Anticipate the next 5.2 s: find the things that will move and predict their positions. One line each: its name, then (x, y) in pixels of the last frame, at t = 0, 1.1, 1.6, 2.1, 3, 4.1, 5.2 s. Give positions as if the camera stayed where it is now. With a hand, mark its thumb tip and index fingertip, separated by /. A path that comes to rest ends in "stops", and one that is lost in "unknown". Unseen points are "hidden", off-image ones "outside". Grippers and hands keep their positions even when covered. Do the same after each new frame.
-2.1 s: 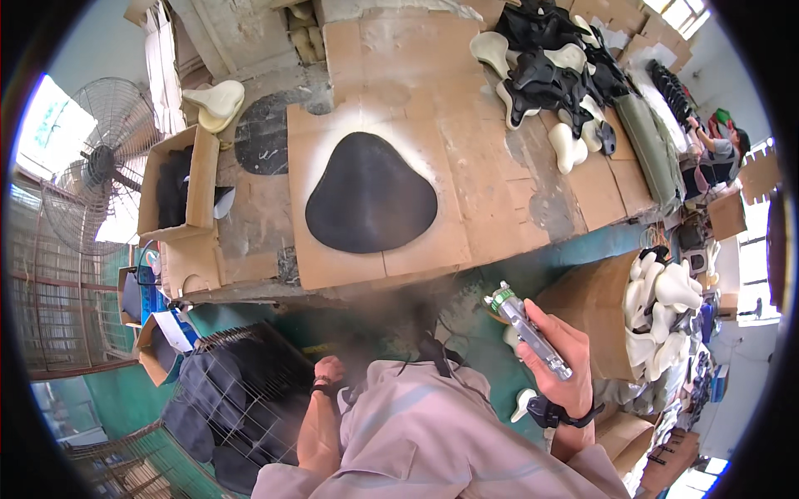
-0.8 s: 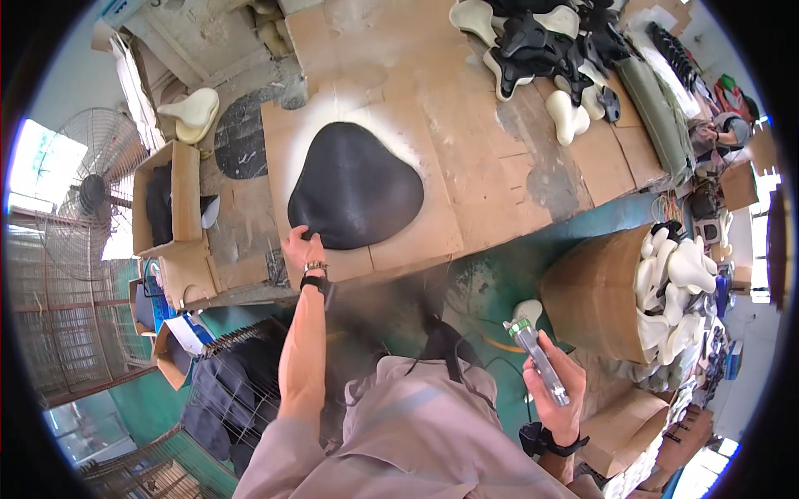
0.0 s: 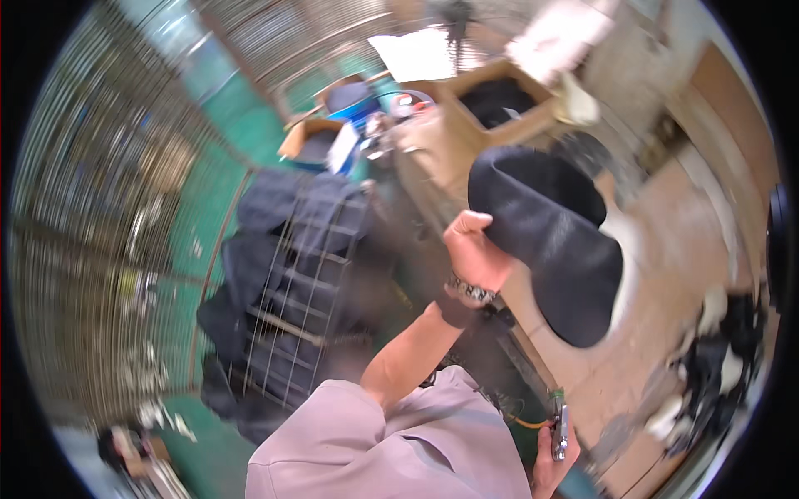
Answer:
silver and green spray gun: (559, 424) (471, 359) (496, 369) (551, 413) (568, 443) (594, 424) (570, 453)
black saddle cover: (549, 240) (286, 371) (267, 393) stops
left hand: (485, 218)/(503, 199) (307, 417)/(303, 419) (359, 335)/(366, 319) (486, 474)/(502, 459) (426, 317)/(425, 306) (410, 311)/(411, 315) (406, 319)/(407, 320)
right hand: (546, 430)/(560, 410) (466, 374)/(463, 345) (493, 383)/(494, 357) (543, 420)/(563, 398) (552, 449)/(585, 433) (582, 428)/(612, 412) (553, 461)/(589, 442)

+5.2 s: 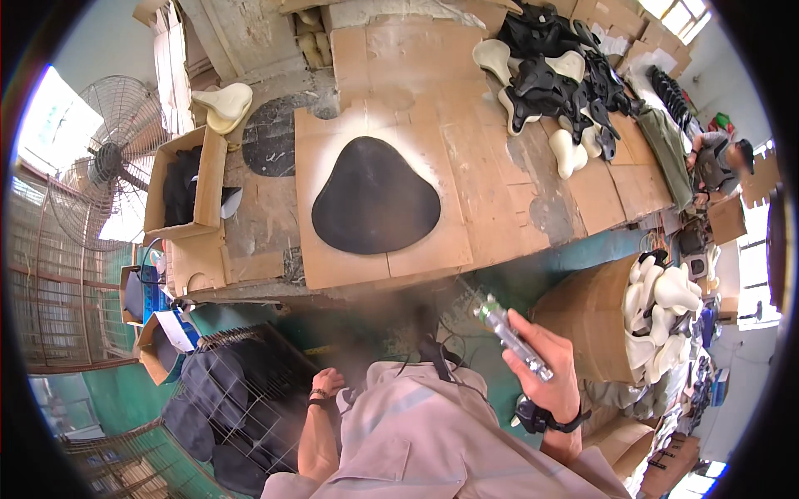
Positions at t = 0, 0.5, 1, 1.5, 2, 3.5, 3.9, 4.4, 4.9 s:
silver and green spray gun: (513, 338) (514, 348) (514, 341) (539, 349) (520, 337) (386, 389) (408, 381) (477, 329) (494, 337)
black saddle cover: (375, 202) (375, 202) (375, 202) (379, 199) (381, 162) (265, 452) stops
left hand: (333, 369)/(335, 367) (334, 364)/(339, 364) (328, 304)/(329, 298) (336, 240)/(328, 229) (338, 151)/(335, 153) (322, 448)/(325, 443) (324, 411)/(330, 409) (335, 377)/(331, 385) (331, 350)/(331, 348)
right hand: (510, 357)/(515, 314) (512, 367)/(518, 324) (505, 357)/(515, 320) (532, 364)/(543, 328) (516, 350)/(523, 316) (398, 399)/(366, 378) (418, 392)/(388, 367) (476, 346)/(474, 309) (497, 351)/(496, 313)

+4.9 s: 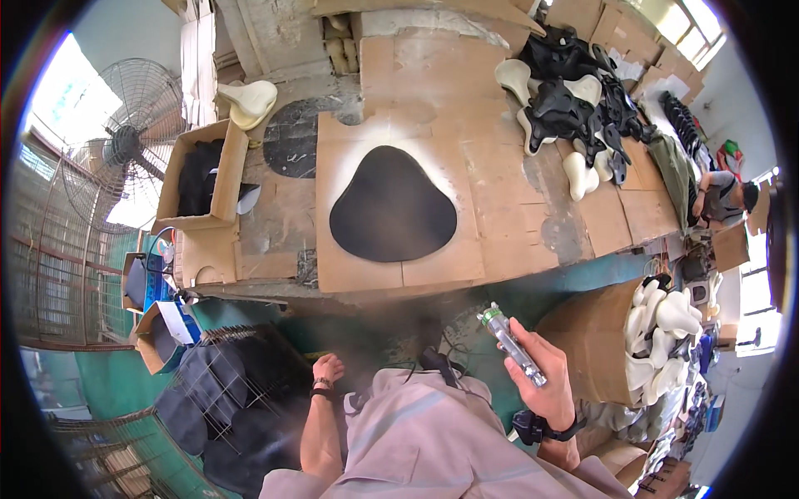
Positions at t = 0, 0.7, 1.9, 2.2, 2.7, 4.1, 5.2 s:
silver and green spray gun: (512, 346) (516, 351) (522, 315) (530, 332) (521, 357) (548, 354) (524, 308)
black saddle cover: (392, 211) (392, 211) (392, 211) (392, 211) (392, 211) (392, 211) (358, 132)
left hand: (334, 356)/(334, 355) (334, 370)/(335, 368) (336, 364)/(337, 362) (336, 365)/(339, 363) (339, 359)/(341, 358) (349, 256)/(341, 254) (283, 166)/(288, 157)
right hand: (514, 359)/(515, 322) (510, 367)/(519, 326) (516, 329)/(524, 290) (525, 350)/(533, 310) (520, 370)/(523, 330) (540, 371)/(550, 335) (527, 323)/(523, 288)

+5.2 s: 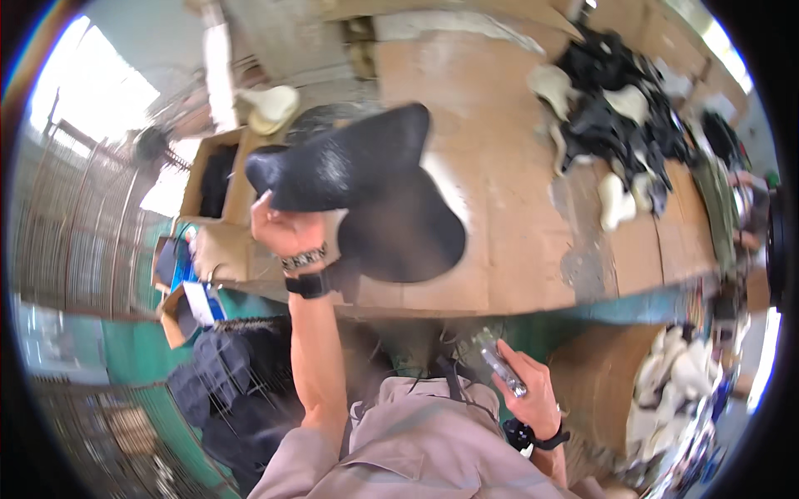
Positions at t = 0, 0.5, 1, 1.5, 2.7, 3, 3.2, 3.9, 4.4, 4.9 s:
silver and green spray gun: (501, 366) (412, 388) (316, 385) (305, 373) (331, 365) (360, 368) (396, 372) (497, 388) (491, 402) (536, 379)
black saddle cover: (343, 162) (217, 352) (191, 362) (226, 362) stops
wire grid shelf: hidden hidden hidden hidden (126, 487) (230, 396) stops
left hand: (267, 195)/(270, 188) (192, 386)/(182, 365) (179, 402)/(176, 396) (229, 419)/(237, 422) (179, 488)/(172, 489) (305, 427)/(304, 423) (329, 396)/(327, 393) (335, 370)/(337, 367) (343, 378)/(344, 377) (340, 364)/(345, 361)
right hand: (501, 381)/(504, 345) (418, 404)/(400, 372) (322, 399)/(309, 370) (309, 382)/(297, 359) (339, 378)/(324, 354) (367, 382)/(353, 354) (396, 388)/(389, 358) (488, 403)/(503, 365) (489, 417)/(493, 380) (527, 392)/(542, 361)

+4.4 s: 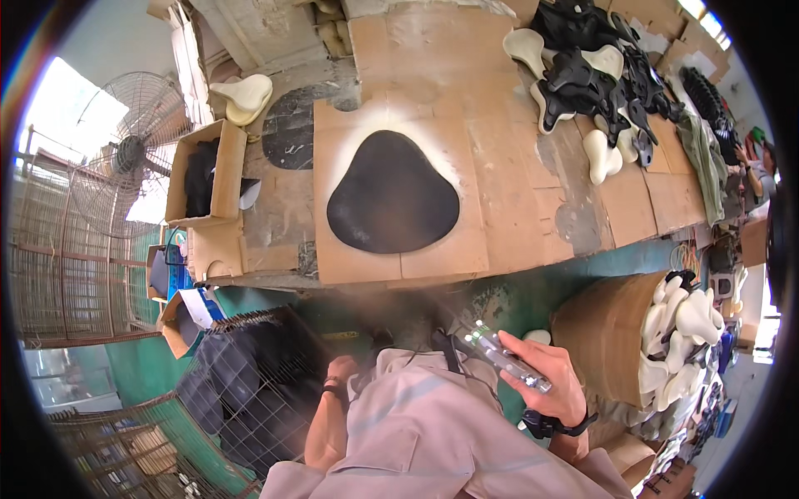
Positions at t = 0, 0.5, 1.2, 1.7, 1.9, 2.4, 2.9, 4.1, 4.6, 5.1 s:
silver and green spray gun: (508, 358) (549, 329) (533, 314) (506, 345) (522, 321) (546, 323) (516, 350) (482, 351) (344, 364) (281, 370)
black saddle cover: (392, 198) (392, 198) (392, 198) (392, 198) (392, 198) (392, 198) (392, 198) (291, 162) (206, 355) (172, 384)
left hand: (353, 361)/(354, 359) (348, 347)/(353, 343) (352, 361)/(353, 359) (349, 350)/(351, 346) (349, 350)/(351, 345) (346, 347)/(348, 340) (342, 287)/(338, 282) (252, 210)/(255, 203) (194, 378)/(190, 366) (162, 413)/(160, 406)
right hand: (508, 374)/(507, 334) (542, 344)/(552, 309) (523, 332)/(531, 291) (506, 361)/(507, 318) (515, 343)/(521, 300) (535, 341)/(548, 297) (515, 366)/(520, 326) (479, 361)/(481, 327) (350, 377)/(336, 354) (284, 382)/(278, 361)

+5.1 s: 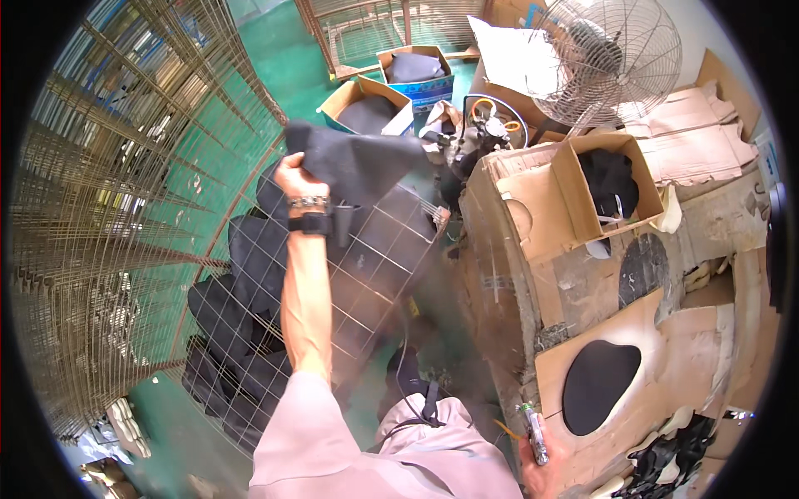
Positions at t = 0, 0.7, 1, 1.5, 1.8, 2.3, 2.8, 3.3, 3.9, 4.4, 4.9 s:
silver and green spray gun: (534, 433) (538, 463) outside outside outside outside outside outside outside outside outside
black saddle cover: (351, 162) (316, 183) stops
left hand: (295, 151)/(306, 144) (442, 295)/(445, 285) (441, 354)/(443, 348) (425, 345)/(425, 340) (447, 354)/(447, 348) (551, 379)/(574, 374) (560, 383)/(577, 384) (577, 379)/(599, 377) (432, 347)/(440, 346) (439, 350)/(444, 347) (432, 344)/(436, 346)
right hand: (529, 444)/(538, 423) (526, 472)/(545, 452) outside outside outside outside outside outside outside outside outside

